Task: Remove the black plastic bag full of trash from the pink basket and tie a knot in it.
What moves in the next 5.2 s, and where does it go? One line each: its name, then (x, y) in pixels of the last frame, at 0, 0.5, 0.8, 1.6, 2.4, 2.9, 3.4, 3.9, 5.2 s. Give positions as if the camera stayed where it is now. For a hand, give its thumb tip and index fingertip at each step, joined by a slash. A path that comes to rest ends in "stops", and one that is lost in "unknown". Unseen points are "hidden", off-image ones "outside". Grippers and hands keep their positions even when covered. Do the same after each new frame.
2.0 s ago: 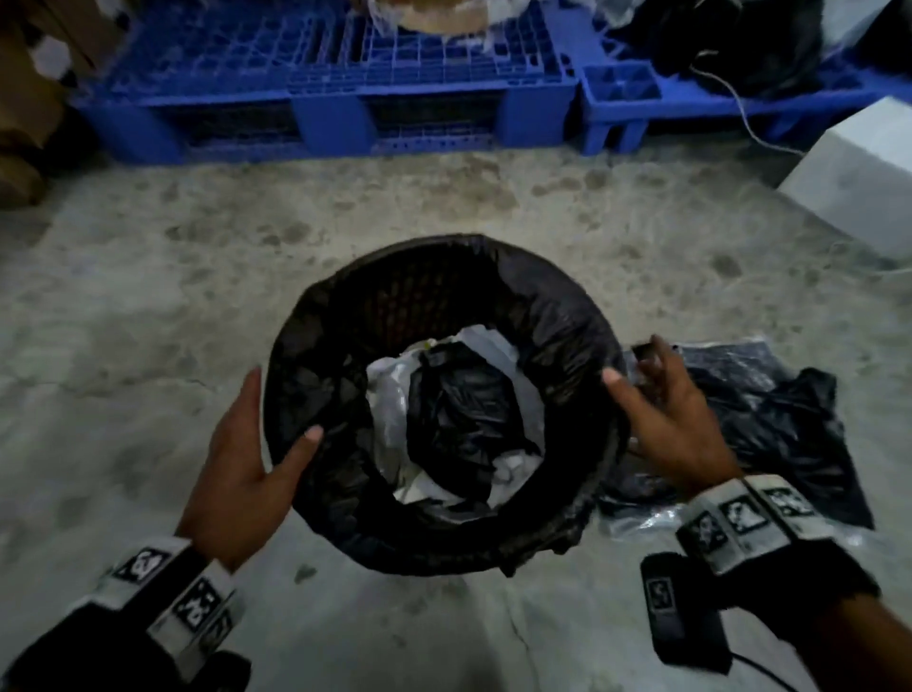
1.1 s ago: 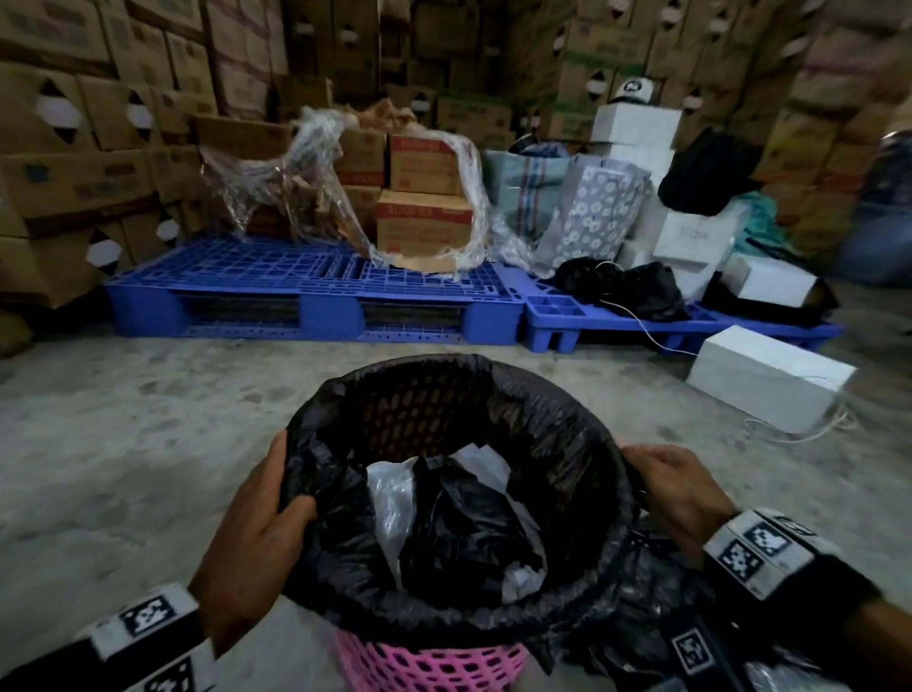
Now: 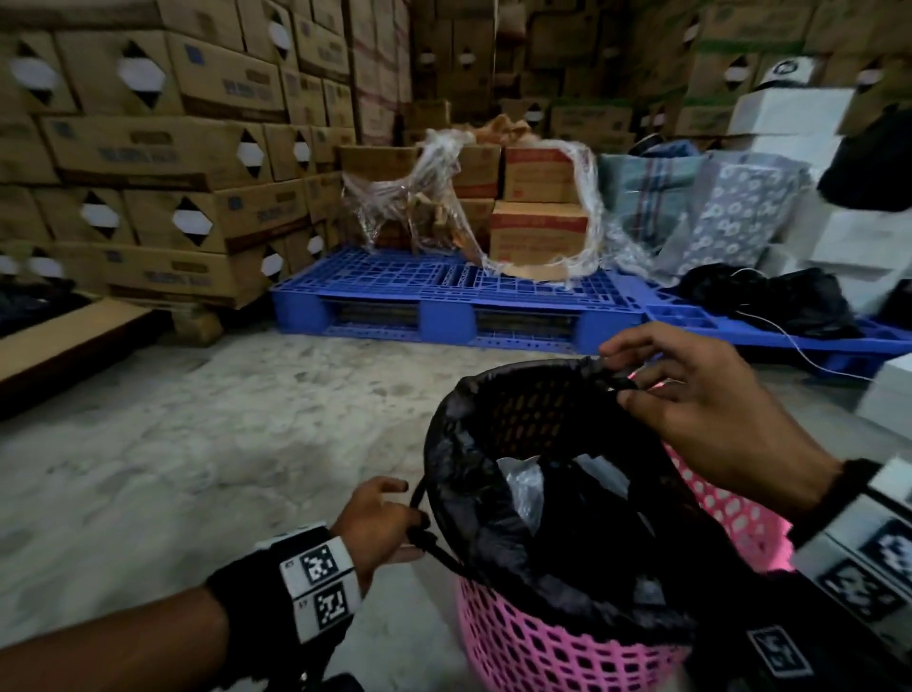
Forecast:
full black trash bag: (563, 514) (589, 474) (602, 479) (584, 510) (579, 511) (604, 496) (584, 506) (587, 506) (586, 518)
left hand: (425, 514)/(419, 487) (575, 297)/(580, 279) (622, 334)/(638, 310) (522, 365)/(479, 376) (579, 369)/(579, 406) (637, 383)/(619, 425) (579, 398)/(567, 435) (595, 404)/(579, 426) (477, 382)/(466, 411)
right hand: (618, 397)/(599, 366) (631, 406)/(621, 339) (621, 364)/(597, 302) (700, 432)/(745, 439) (577, 427)/(593, 460) (617, 350)/(615, 344) (603, 419)/(579, 337) (609, 404)/(594, 400) (792, 453)/(797, 478)

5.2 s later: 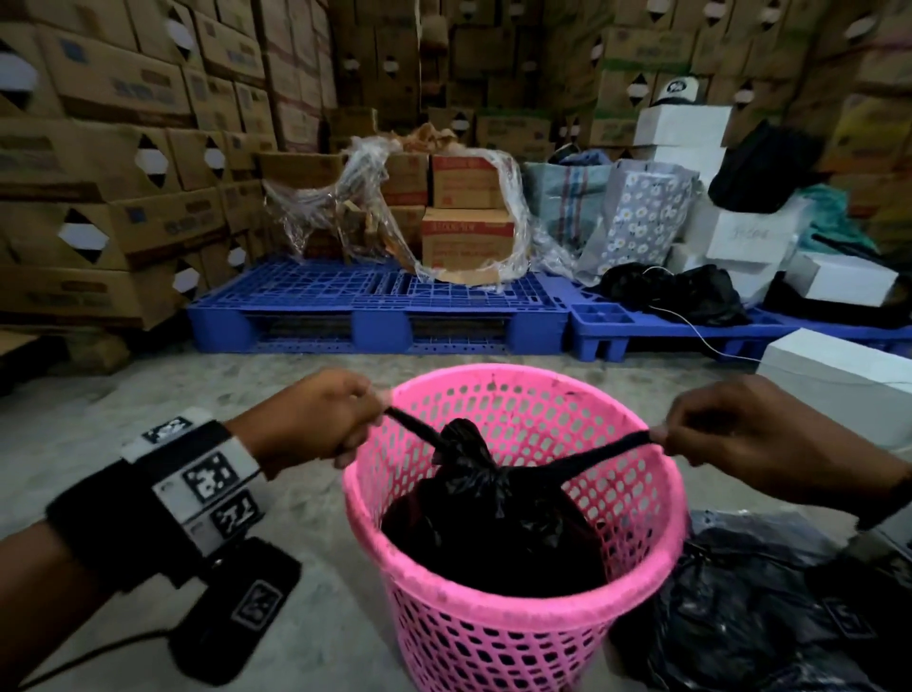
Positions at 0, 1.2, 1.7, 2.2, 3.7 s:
left hand: (389, 395)/(375, 426) (492, 427)/(498, 417) (487, 426)/(492, 446) (460, 416)/(483, 394) unknown
right hand: (660, 440)/(674, 460) (504, 431)/(498, 440) (507, 438)/(518, 443) (556, 406)/(562, 409) unknown

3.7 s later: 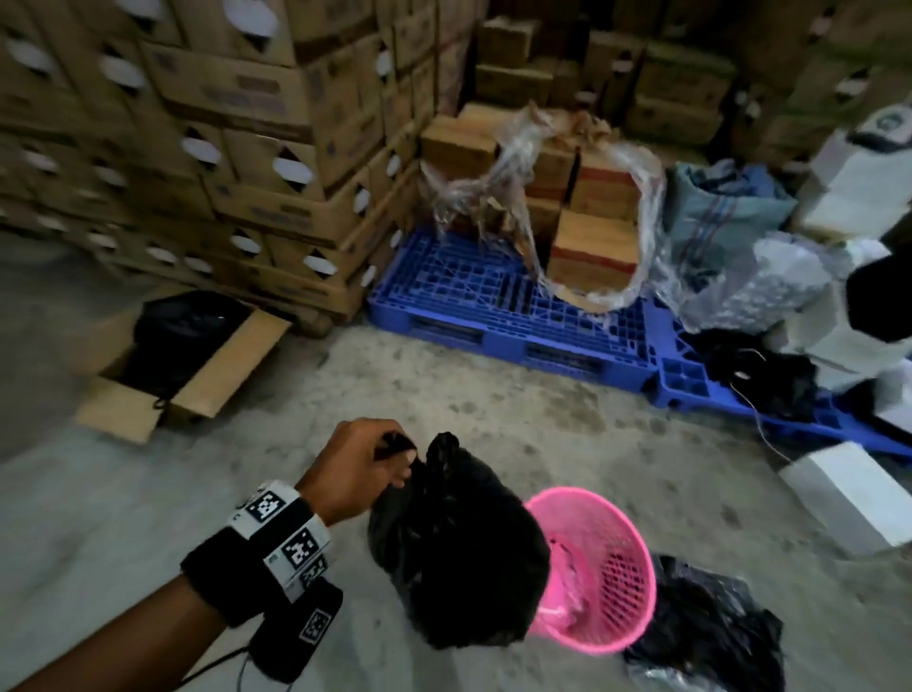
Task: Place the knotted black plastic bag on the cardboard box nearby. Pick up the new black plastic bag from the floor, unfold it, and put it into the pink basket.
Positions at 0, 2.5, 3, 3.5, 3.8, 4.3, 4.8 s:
new black plastic bag: (710, 628) (710, 628) (710, 628) (710, 628) (710, 628) (678, 624) (757, 617)

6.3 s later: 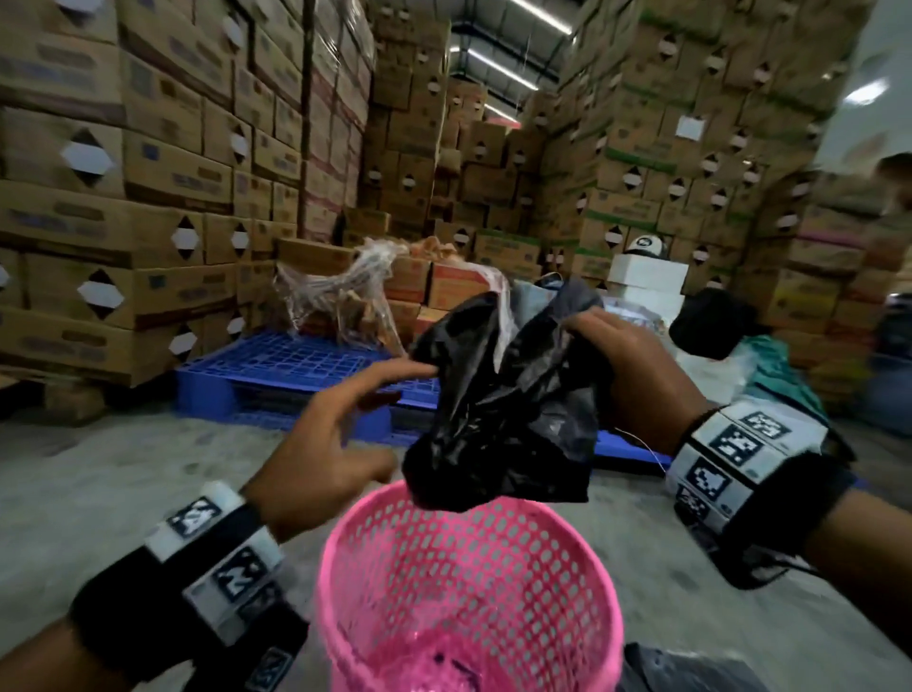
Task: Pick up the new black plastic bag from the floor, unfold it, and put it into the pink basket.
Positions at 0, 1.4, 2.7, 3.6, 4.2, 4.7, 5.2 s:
new black plastic bag: (510, 407) (518, 551) (483, 614) (481, 678) (482, 651) (476, 626) (477, 614)
left hand: (412, 449)/(440, 374) (478, 479)/(473, 467) (381, 569)/(365, 564) (291, 654)/(306, 655) (352, 584)/(341, 549) (324, 517)/(322, 530) (322, 508)/(315, 523)
right hand: (557, 374)/(551, 337) (593, 549)/(599, 530) (559, 595)/(567, 607) outside (599, 586)/(597, 572) (558, 558)/(558, 517) (567, 539)/(573, 556)

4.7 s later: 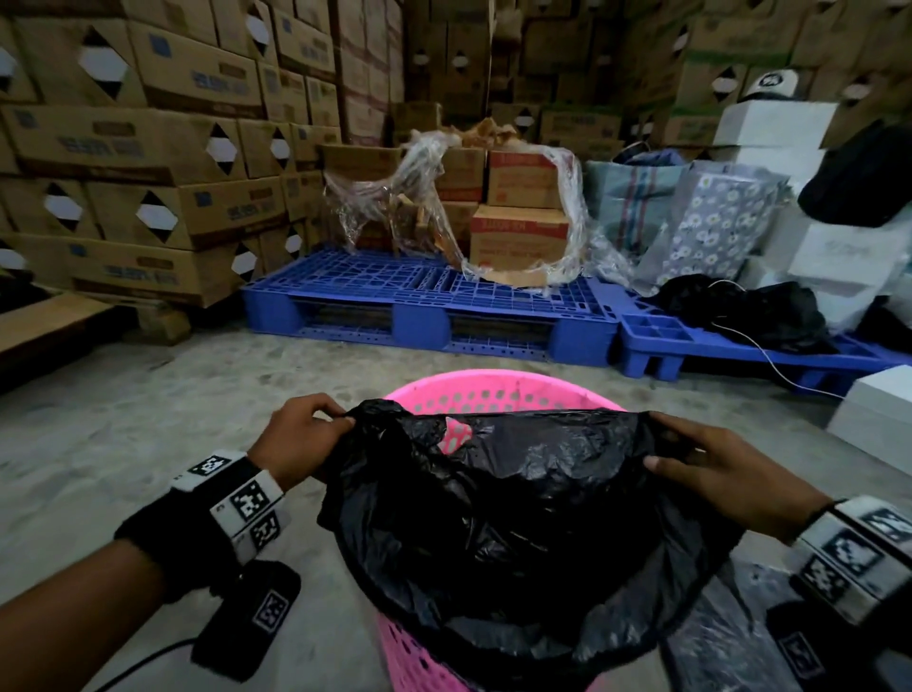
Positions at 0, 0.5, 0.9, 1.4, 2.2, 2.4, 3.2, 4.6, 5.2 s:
new black plastic bag: (524, 535) (529, 520) (508, 530) (464, 543) (476, 482) (495, 505) (526, 513) (548, 619) (548, 564)
left hand: (350, 417)/(347, 430) (345, 408)/(341, 423) (407, 522)/(387, 460) (440, 492)/(430, 450) (433, 545)/(433, 555) (479, 662)/(456, 623) (408, 604)/(404, 629) outside/(451, 644) (416, 521)/(424, 445)
right hand: (628, 465)/(631, 418) (642, 443)/(650, 463) (651, 561)/(679, 646) (659, 607)/(643, 573) (625, 479)/(609, 485) (673, 543)/(659, 542) (681, 619)/(679, 630) outside (481, 584)/(452, 548)

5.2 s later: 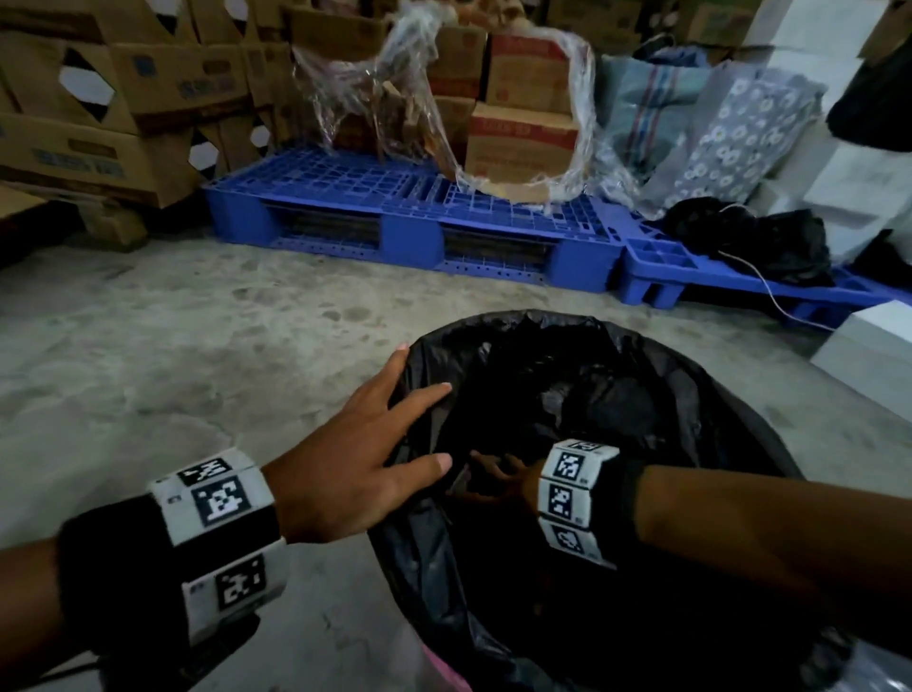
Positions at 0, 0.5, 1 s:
left hand: (457, 460)/(456, 376) (441, 463)/(465, 406) (440, 458)/(458, 397)
right hand: (503, 513)/(469, 476) (489, 500)/(468, 461) (537, 504)/(508, 465)

